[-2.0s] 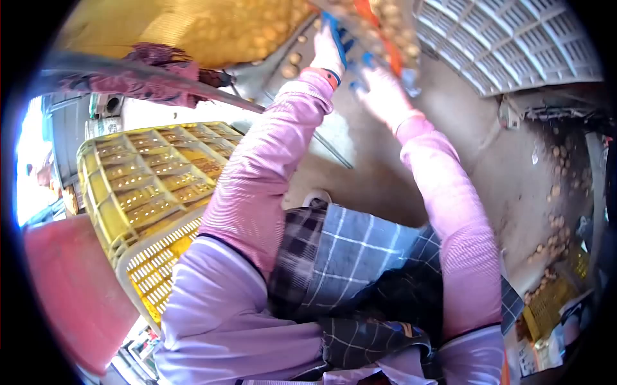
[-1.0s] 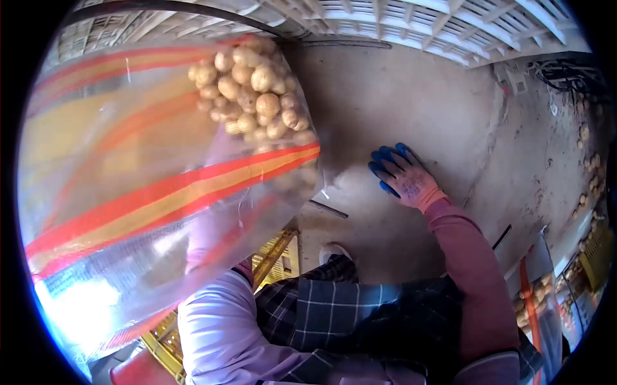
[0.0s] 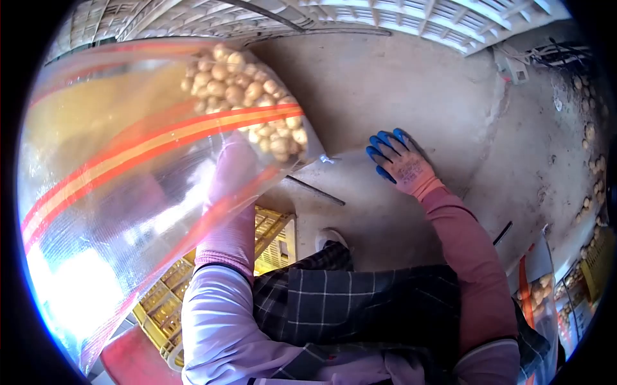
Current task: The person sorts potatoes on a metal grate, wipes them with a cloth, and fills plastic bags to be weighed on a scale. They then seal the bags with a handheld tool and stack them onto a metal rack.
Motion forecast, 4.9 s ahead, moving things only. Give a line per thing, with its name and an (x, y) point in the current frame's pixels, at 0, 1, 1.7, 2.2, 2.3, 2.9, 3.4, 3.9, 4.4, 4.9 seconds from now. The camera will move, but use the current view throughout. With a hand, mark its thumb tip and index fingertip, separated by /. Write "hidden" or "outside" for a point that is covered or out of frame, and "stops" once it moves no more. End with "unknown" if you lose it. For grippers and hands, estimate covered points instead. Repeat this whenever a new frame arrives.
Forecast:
clear plastic bag with orange stripes holding potatoes: (159, 168) (159, 168) (159, 168) (159, 168) (159, 168) (121, 168) (113, 184) (110, 192) (75, 186) (78, 152)
left hand: (285, 121)/(270, 104) (308, 165)/(324, 161) unknown
right hand: (381, 171)/(371, 151) (392, 174)/(391, 158) (410, 209)/(412, 193) (404, 238)/(411, 184) unknown

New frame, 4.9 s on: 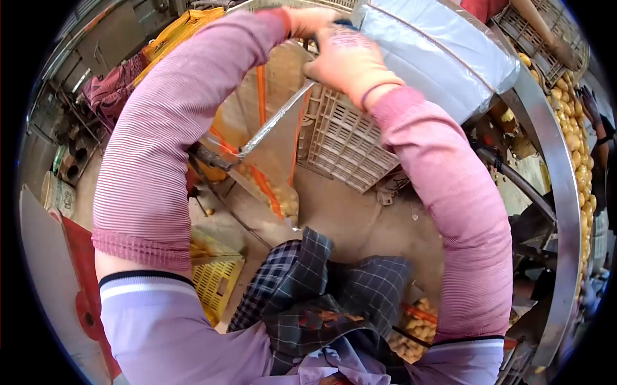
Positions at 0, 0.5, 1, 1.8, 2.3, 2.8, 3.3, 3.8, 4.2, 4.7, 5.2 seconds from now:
clear plastic bag with orange stripes holding potatoes: (265, 130) (264, 136) (262, 134) (269, 143) stops
left hand: (344, 34)/(351, 26) (312, 41)/(325, 42) (315, 35)/(326, 34) (185, 147)/(183, 137) (254, 263)/(253, 255) (253, 253)/(249, 245) (225, 200)/(216, 195) (215, 197)/(211, 193) (212, 199)/(208, 195) (228, 214)/(223, 214) (303, 254)/(306, 253)
right hand: (313, 63)/(327, 45) (327, 64)/(335, 52) (312, 70)/(323, 49) (323, 258)/(323, 252) (323, 276)/(320, 270) (302, 305)/(297, 302) (298, 278)/(293, 276) (298, 281)/(298, 281) (299, 281)/(299, 280) (299, 274)/(298, 272) (339, 233)/(340, 227)

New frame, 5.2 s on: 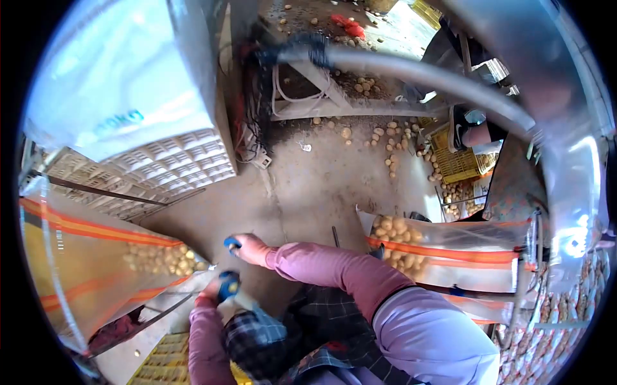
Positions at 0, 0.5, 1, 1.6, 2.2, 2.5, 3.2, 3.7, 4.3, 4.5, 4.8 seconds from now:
left hand: (231, 287)/(233, 281) (292, 372)/(307, 351) unknown
right hand: (232, 249)/(229, 241) outside/(299, 352) unknown

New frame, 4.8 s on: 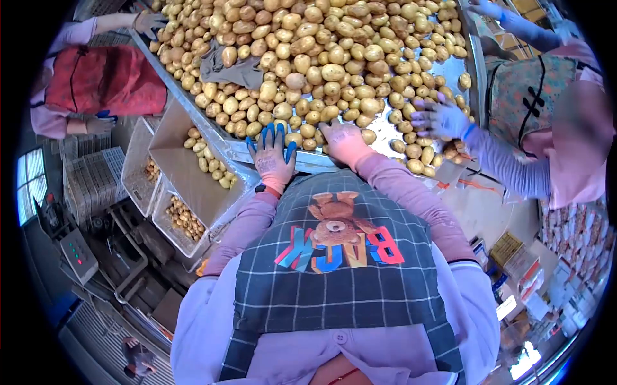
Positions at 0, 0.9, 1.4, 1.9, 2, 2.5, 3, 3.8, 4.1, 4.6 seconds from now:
handful of small yellow potatoes: hidden (308, 143) (311, 152) (309, 146) (311, 144) (305, 146) (235, 259) hidden hidden hidden
left hand: (294, 147)/(280, 128) (308, 133)/(323, 122) (304, 135)/(323, 132) (301, 126)/(331, 129) (305, 127)/(332, 127) (290, 131)/(320, 132) (226, 254)/(234, 247) (327, 161)/(319, 139) (282, 90)/(268, 75) (306, 129)/(301, 113)
right hand: (334, 138)/(330, 128) (343, 137)/(345, 117) (342, 101)/(351, 92) (410, 155)/(412, 141) (412, 141)/(417, 132) (345, 148)/(341, 130) (292, 146)/(283, 132) (381, 139)/(373, 123) (349, 114)/(349, 96) (362, 80)/(357, 74)

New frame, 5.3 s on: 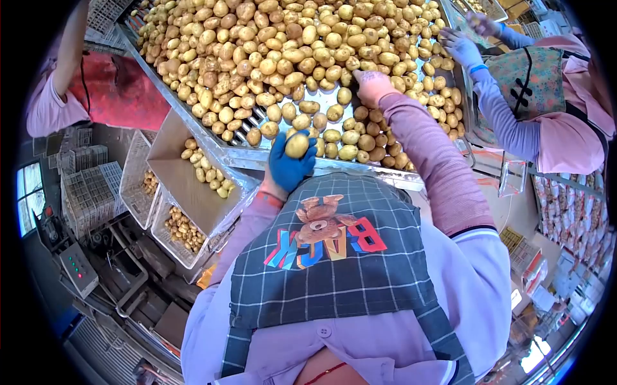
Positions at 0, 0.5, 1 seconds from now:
large oval yellow potato: (297, 145) (310, 156) (307, 140)
oval yellow potato: (366, 142) (364, 141) (351, 131)
left hand: (298, 143)/(306, 135) (314, 163)/(315, 144) (292, 134)/(319, 132)
right hand: (361, 84)/(359, 77) (364, 148)/(361, 132) (339, 146)/(351, 121)

